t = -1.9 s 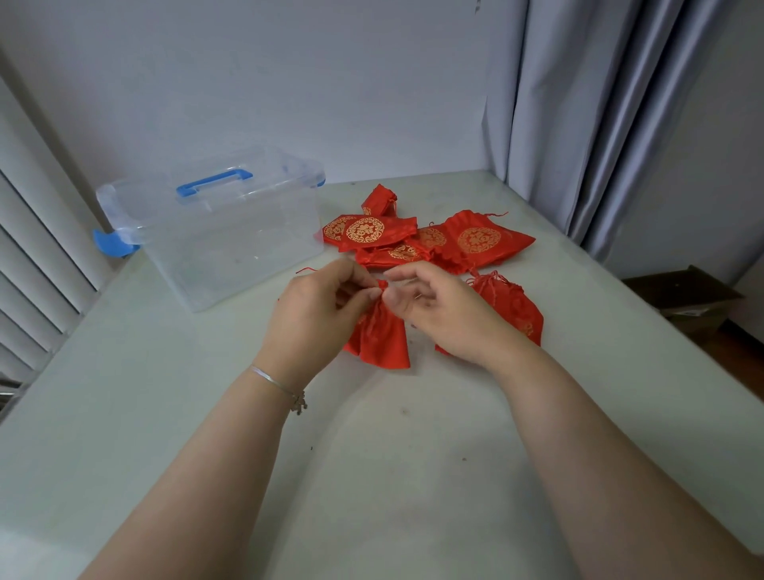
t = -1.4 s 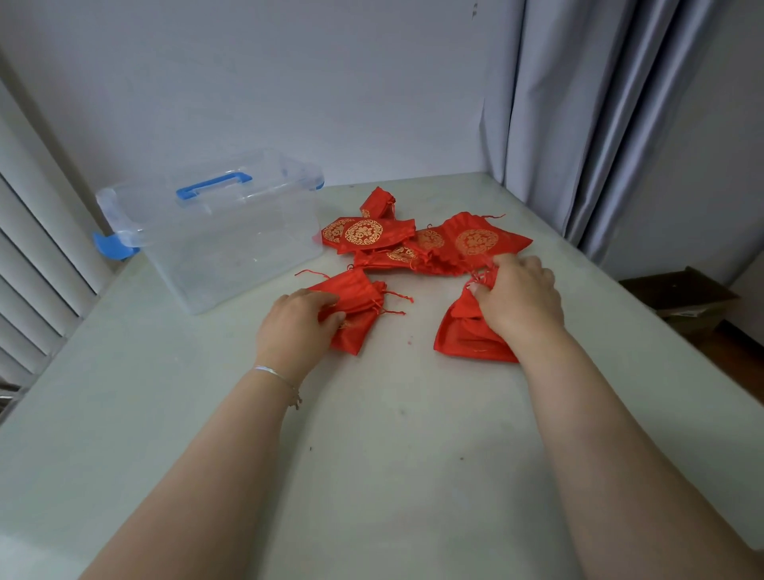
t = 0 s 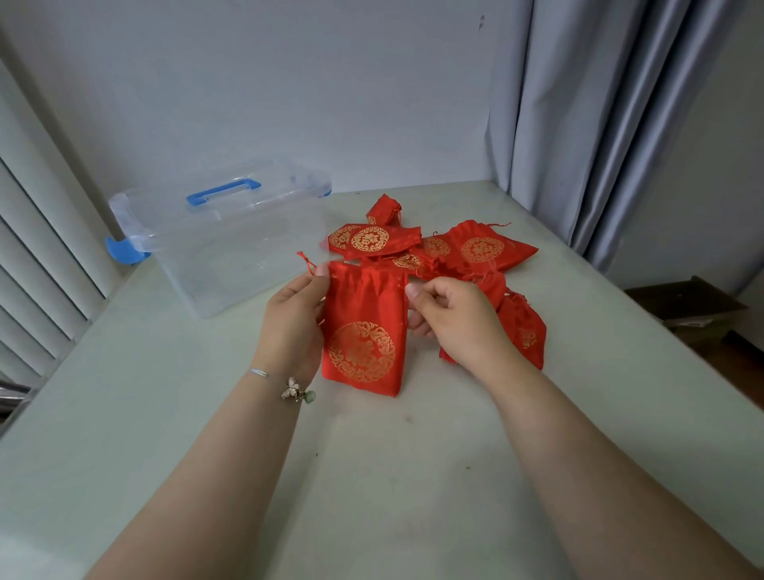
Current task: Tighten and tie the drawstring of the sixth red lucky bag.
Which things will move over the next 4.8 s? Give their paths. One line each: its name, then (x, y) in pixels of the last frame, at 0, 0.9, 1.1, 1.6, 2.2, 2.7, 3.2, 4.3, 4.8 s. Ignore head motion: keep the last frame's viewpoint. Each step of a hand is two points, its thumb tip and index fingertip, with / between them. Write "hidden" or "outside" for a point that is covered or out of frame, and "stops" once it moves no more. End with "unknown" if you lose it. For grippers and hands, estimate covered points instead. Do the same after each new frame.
red drawstring bag with gold emblem: (364, 329) (376, 337) (374, 341) (365, 361) (374, 408) (373, 390) (394, 378) (362, 366) (372, 353)
left hand: (330, 267)/(349, 267) (311, 277)/(328, 282) (304, 263)/(323, 271) (357, 280)/(355, 283) (406, 339)/(405, 343) (388, 311)/(391, 319) (379, 315)/(378, 320) (394, 298)/(394, 291) (395, 291)/(388, 295)
right hand: (405, 284)/(406, 303) (464, 252)/(470, 279) (455, 264)/(452, 280) (426, 278)/(410, 278) (388, 289)/(376, 299) (391, 313)/(391, 319) (400, 296)/(406, 317) (396, 306)/(383, 295) (401, 310)/(406, 313)

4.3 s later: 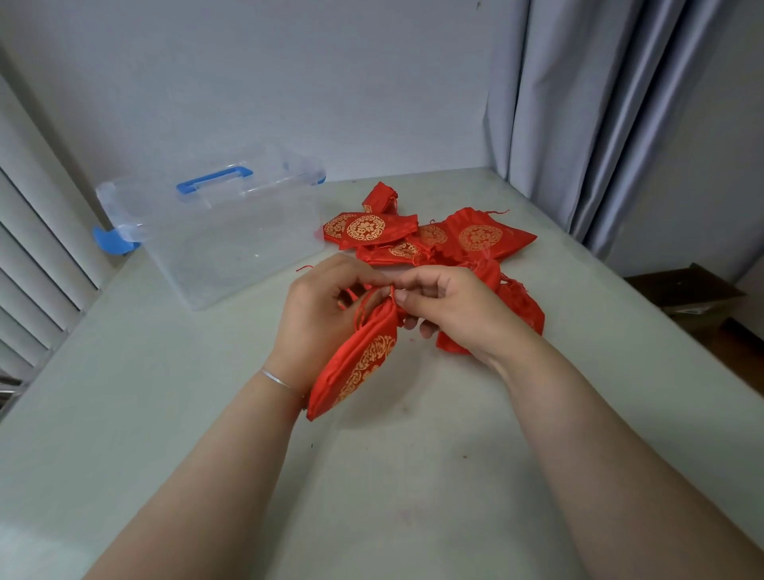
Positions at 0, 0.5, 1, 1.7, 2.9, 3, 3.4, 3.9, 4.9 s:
red drawstring bag with gold emblem: (357, 356) (366, 343) (390, 359) (331, 389) (370, 358) (372, 359) (356, 360) (376, 356) (408, 342)
left hand: (389, 287)/(389, 280) (390, 279)/(382, 284) (394, 284)/(393, 290) (378, 283)/(361, 323) (366, 301)/(370, 293) (371, 300)/(373, 290) (369, 301)/(384, 295) (393, 298)/(395, 295) (368, 273)/(371, 281)
right hand: (392, 295)/(378, 284) (397, 299)/(402, 302) (413, 281)/(409, 279) (378, 303)/(378, 303) (392, 275)/(385, 295) (389, 283)/(368, 270) (375, 298)/(377, 301) (403, 308)/(390, 299) (368, 308)/(379, 267)

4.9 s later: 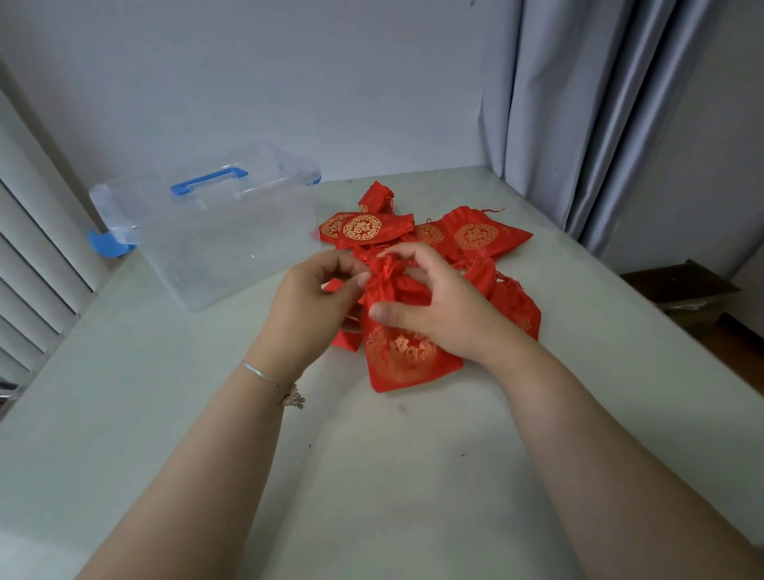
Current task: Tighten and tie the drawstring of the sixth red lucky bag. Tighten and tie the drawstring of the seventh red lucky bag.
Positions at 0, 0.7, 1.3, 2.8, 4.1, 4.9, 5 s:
red drawstring bag with gold emblem: (347, 331) (341, 311) (366, 315) (377, 356) (362, 344) (366, 363) (365, 362)
left hand: (364, 272)/(367, 281) (339, 326)/(330, 268) (348, 254)/(358, 272) (390, 302)/(388, 332) (385, 314)/(371, 301) (381, 287)/(380, 278) (387, 285)/(381, 273)
right hand: (364, 308)/(375, 267) (428, 241)/(429, 222) (396, 269)/(396, 258) (375, 280)/(385, 285) (404, 257)/(405, 298) (372, 319)/(386, 338) (370, 327)/(383, 341)

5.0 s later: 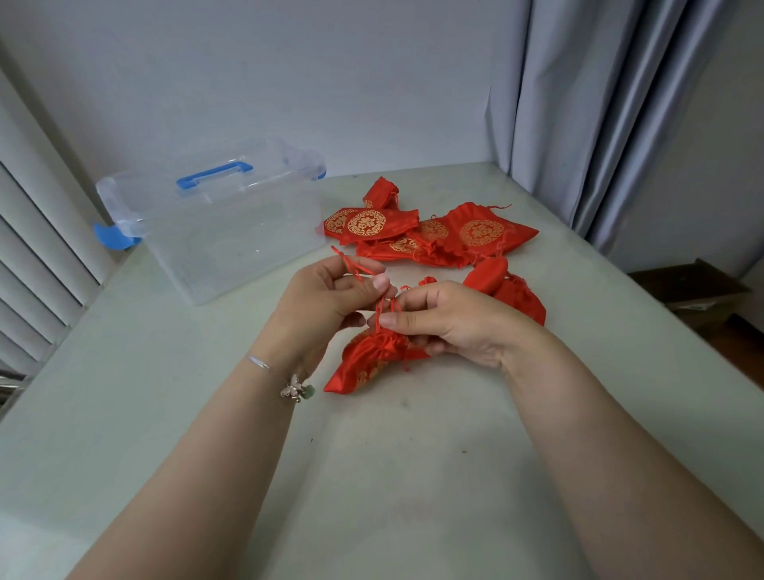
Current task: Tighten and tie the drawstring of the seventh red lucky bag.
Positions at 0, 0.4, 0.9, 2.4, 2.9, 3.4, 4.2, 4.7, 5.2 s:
red drawstring bag with gold emblem: (366, 356) (355, 341) (377, 319) (381, 336) (378, 337) (368, 332) (353, 325) (360, 330) (370, 331)
left hand: (390, 280)/(385, 268) (370, 258)/(367, 247) (347, 244)/(366, 232) (393, 264)/(409, 289) (397, 287)/(397, 307) (409, 319)/(399, 337) (370, 288)/(376, 281) (378, 305)/(382, 297) (353, 305)/(378, 298)
right hand: (372, 322)/(386, 336) (377, 300)/(364, 311) (432, 231)/(422, 251) (387, 260)/(387, 280) (403, 252)/(391, 266) (444, 255)/(440, 261) (377, 298)/(375, 284) (399, 268)/(384, 269) (383, 300)/(373, 294)

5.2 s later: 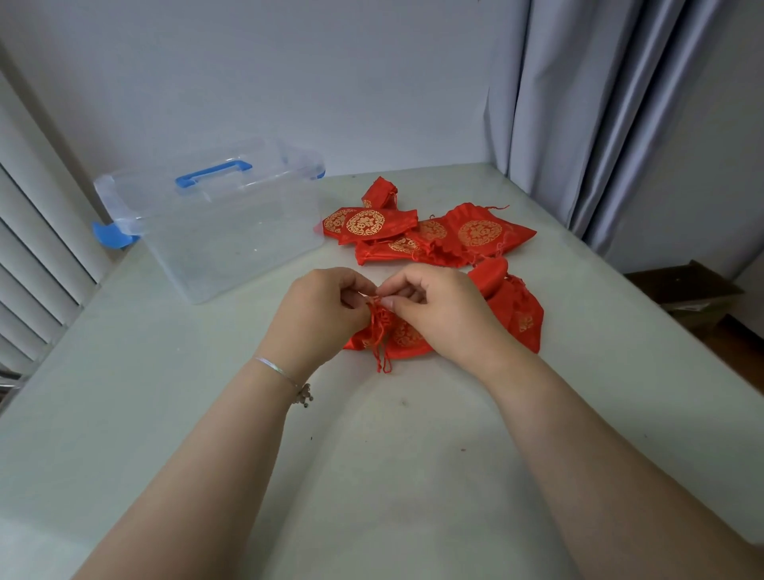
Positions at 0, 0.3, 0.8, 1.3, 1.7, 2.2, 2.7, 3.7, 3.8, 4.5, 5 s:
red drawstring bag with gold emblem: (370, 330) (382, 319) (387, 321) (385, 315) (381, 321) (345, 343) (350, 351) (364, 337) (365, 334) stops
left hand: (353, 304)/(378, 297) (375, 292)/(391, 289) (381, 290)/(395, 290) (375, 280)/(385, 286) (381, 278)/(387, 283) (374, 277)/(357, 293) (363, 315)/(368, 314) (366, 293)/(367, 292) (362, 296)/(365, 292) (372, 305)/(374, 291) (370, 299)/(370, 279)
right hand: (383, 299)/(373, 293) (395, 289)/(379, 286) (400, 298)/(395, 296) (404, 287)/(401, 289) (394, 287)/(386, 292) (372, 305)/(371, 307) (368, 302)/(368, 302) (384, 276)/(393, 297) (380, 285)/(387, 307) (404, 255)/(403, 292) (387, 268)/(393, 283)

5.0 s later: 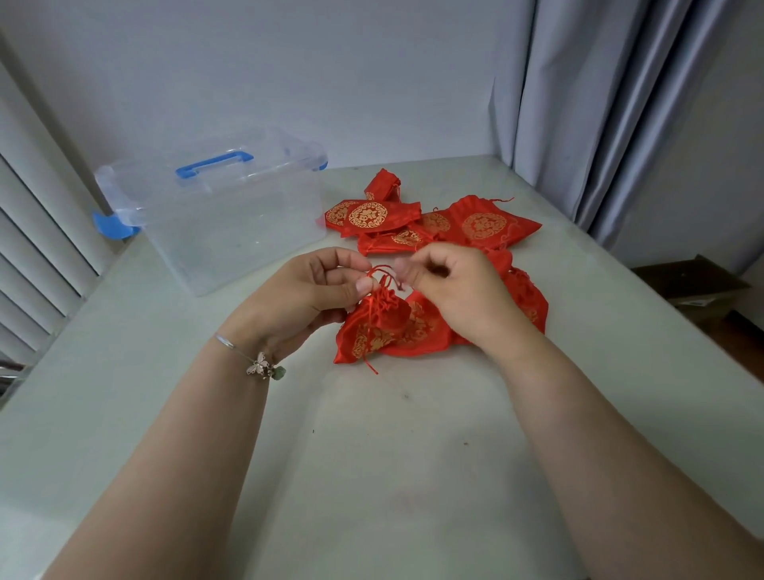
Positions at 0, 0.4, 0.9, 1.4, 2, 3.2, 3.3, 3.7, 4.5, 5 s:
red drawstring bag with gold emblem: (372, 326) (371, 321) (380, 343) (377, 342) (376, 310) (414, 331) (411, 329) (412, 331) (396, 329) (449, 324)
left hand: (373, 291)/(372, 271) (368, 262)/(358, 257) (375, 321)/(380, 314) (388, 307)/(381, 299) (376, 284)/(376, 282) (389, 284)/(393, 279) (390, 282)/(391, 278) (385, 282)/(397, 272) (360, 253)/(368, 259) (346, 265)/(354, 269)
right hand: (390, 260)/(396, 275) (382, 275)/(385, 275) (370, 290)/(375, 292) (385, 293)/(366, 300) (381, 268)/(379, 278) (397, 278)/(381, 273) (398, 283)/(383, 273) (401, 288)/(396, 282) (373, 294)/(386, 237) (432, 236)/(459, 214)

